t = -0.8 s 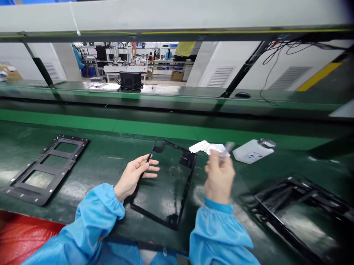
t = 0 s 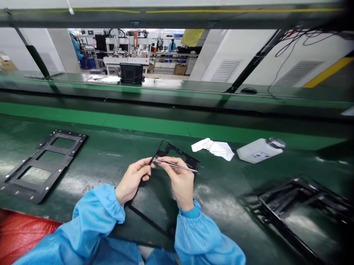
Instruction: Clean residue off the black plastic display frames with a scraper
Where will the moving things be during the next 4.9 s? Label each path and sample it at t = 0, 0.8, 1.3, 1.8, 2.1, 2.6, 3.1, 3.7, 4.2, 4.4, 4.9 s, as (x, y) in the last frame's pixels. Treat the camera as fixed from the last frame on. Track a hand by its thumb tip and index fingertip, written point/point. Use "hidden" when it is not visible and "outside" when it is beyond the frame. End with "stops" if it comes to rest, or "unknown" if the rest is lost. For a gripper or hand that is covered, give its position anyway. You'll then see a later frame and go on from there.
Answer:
thin metal scraper: (176, 165) (177, 164) (173, 164) (170, 165) stops

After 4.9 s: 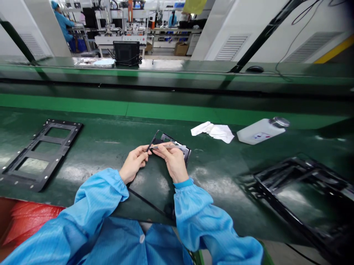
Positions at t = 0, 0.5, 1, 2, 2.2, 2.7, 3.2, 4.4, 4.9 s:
black plastic display frame: (159, 174) (159, 173) (159, 174) (159, 173) (160, 172) (162, 169) (167, 170) (185, 161) (186, 161)
thin metal scraper: (168, 147) (168, 148) (168, 148) (168, 147) (169, 147) (181, 140) (168, 137) (196, 133) (197, 134)
left hand: (150, 154)/(152, 146) (151, 154)/(152, 145) (151, 153)/(152, 146) (150, 151)/(148, 143) (151, 150)/(149, 145) (148, 145)/(147, 147) (149, 148)/(149, 150) (84, 158)/(73, 160) unknown
right hand: (159, 145)/(159, 146) (159, 145)/(159, 145) (159, 145)/(159, 144) (158, 146)/(158, 147) (158, 146)/(157, 147) (165, 142)/(163, 142) (156, 138)/(154, 139) (182, 129)/(181, 133) (185, 129)/(182, 132)

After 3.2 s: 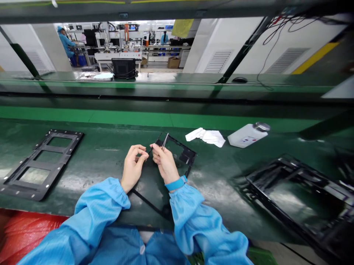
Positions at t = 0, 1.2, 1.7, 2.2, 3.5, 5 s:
black plastic display frame: (165, 174) (181, 165) (182, 165) (183, 165) (195, 164) (207, 175)
thin metal scraper: (164, 144) (189, 139) (190, 140) (190, 139) (205, 141) (188, 141)
left hand: (147, 154)/(147, 156) (89, 162)/(79, 165) unknown
right hand: (153, 144)/(151, 146) (176, 136)/(176, 140) (178, 136)/(177, 139) (178, 136)/(177, 139) (200, 135)/(196, 138) (174, 138)/(171, 138)

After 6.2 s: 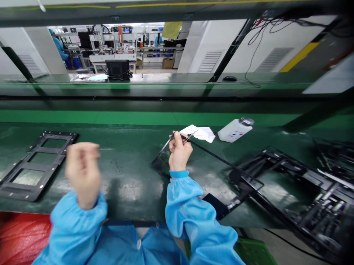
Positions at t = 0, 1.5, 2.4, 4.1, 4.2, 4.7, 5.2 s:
black plastic display frame: (204, 175) hidden (187, 159) (175, 156) (175, 155) (174, 157) (174, 158)
thin metal scraper: (188, 137) hidden (178, 122) (180, 126) (178, 126) (177, 127) (175, 127)
left hand: (89, 147)/(95, 148) (134, 172)/(140, 175) (150, 147)/(149, 145) (46, 140)/(54, 141) (121, 140)/(123, 142) (151, 148)/(149, 151) (158, 161)/(161, 163)

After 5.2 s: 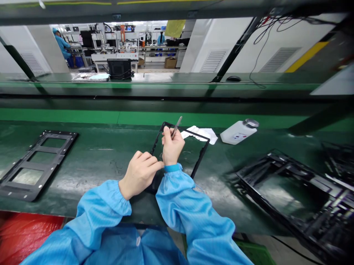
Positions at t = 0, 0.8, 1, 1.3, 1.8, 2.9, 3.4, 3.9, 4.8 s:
black plastic display frame: (175, 160) (168, 162) (166, 162) (164, 164) (161, 169) (154, 174) stops
thin metal scraper: (176, 128) (165, 130) (162, 130) (159, 132) (153, 132) (143, 143) (136, 148) (132, 142) (129, 143)
right hand: (166, 126)/(166, 134) (157, 130)/(158, 136) (153, 131)/(154, 135) (151, 131)/(151, 136) (142, 135)/(143, 134) (137, 141)/(136, 141) (130, 147)/(130, 149) stops

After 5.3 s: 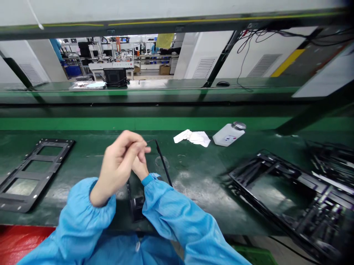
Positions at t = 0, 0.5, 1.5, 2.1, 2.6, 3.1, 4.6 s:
black plastic display frame: (149, 179) (148, 182) (148, 188) (150, 187) (159, 181) (162, 176) (156, 172)
thin metal scraper: (121, 149) (116, 149) (161, 148) (162, 148) (176, 143) (186, 141) (184, 139)
left hand: (141, 141)/(145, 145) (145, 137)/(143, 141) (152, 150)/(156, 151) (112, 170)/(114, 169) (102, 154)/(104, 151) (78, 156)/(78, 158) (45, 147)/(49, 152)
right hand: (126, 153)/(127, 154) (124, 158)/(125, 158) (152, 148)/(151, 154) (154, 148)/(151, 152) (166, 143)/(162, 145) (174, 140)/(170, 142) (170, 138)/(167, 140)

